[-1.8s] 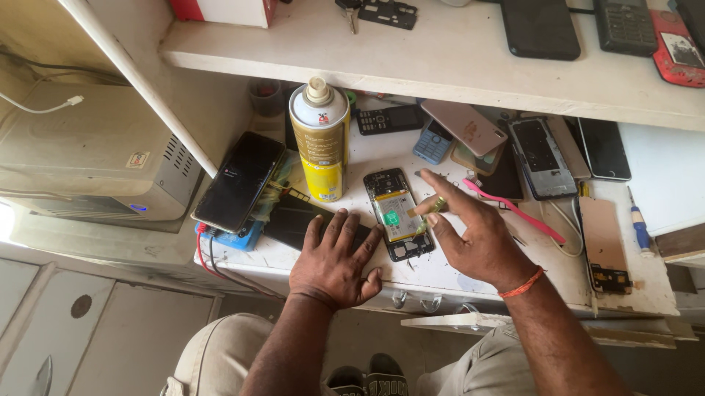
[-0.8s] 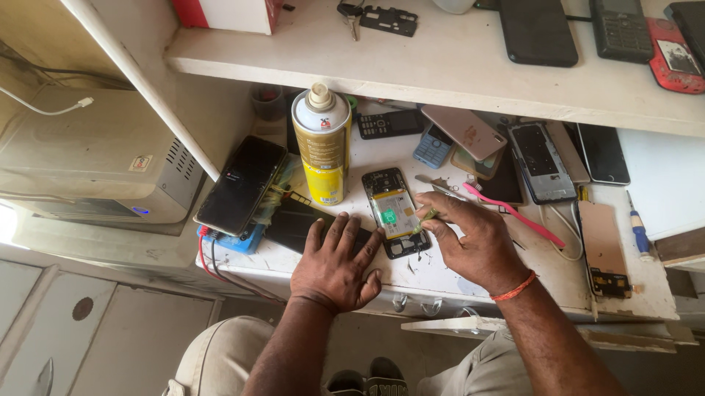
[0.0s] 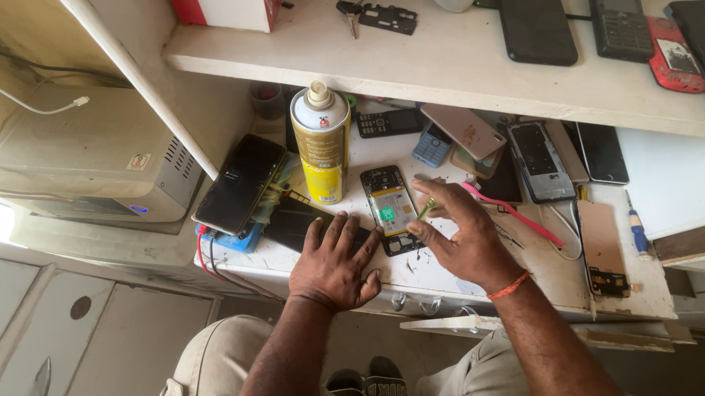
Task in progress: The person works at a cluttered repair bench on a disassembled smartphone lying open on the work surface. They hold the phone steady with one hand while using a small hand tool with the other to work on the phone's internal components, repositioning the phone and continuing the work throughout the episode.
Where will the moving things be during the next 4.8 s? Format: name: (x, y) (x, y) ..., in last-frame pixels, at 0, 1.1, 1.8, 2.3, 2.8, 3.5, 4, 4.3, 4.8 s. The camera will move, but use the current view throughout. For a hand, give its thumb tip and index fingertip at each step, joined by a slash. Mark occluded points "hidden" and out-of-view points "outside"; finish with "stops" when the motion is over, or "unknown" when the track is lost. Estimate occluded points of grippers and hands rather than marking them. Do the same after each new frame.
small green screwdriver: (425, 211) (431, 209) (442, 210) (443, 209) (440, 209) (434, 210) (430, 211) (427, 213) (414, 212)
right hand: (416, 224)/(418, 184) (422, 218)/(427, 173) (431, 219)/(442, 170) (431, 216)/(443, 170) (429, 217)/(438, 171) (421, 220)/(427, 177) (417, 221)/(421, 177) (418, 223)/(419, 173) (405, 220)/(400, 181)

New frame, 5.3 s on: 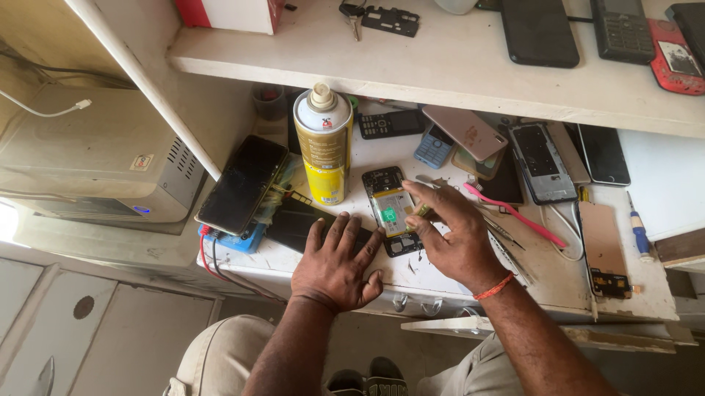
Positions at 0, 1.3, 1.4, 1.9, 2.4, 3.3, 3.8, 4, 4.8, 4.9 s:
right hand: (411, 219)/(408, 180) (413, 220)/(411, 173) (412, 222)/(414, 173) (415, 221)/(416, 170) (414, 219)/(414, 173) (419, 221)/(429, 171) (417, 221)/(423, 172) (416, 223)/(419, 175) (425, 230)/(424, 183) (422, 232)/(419, 187)

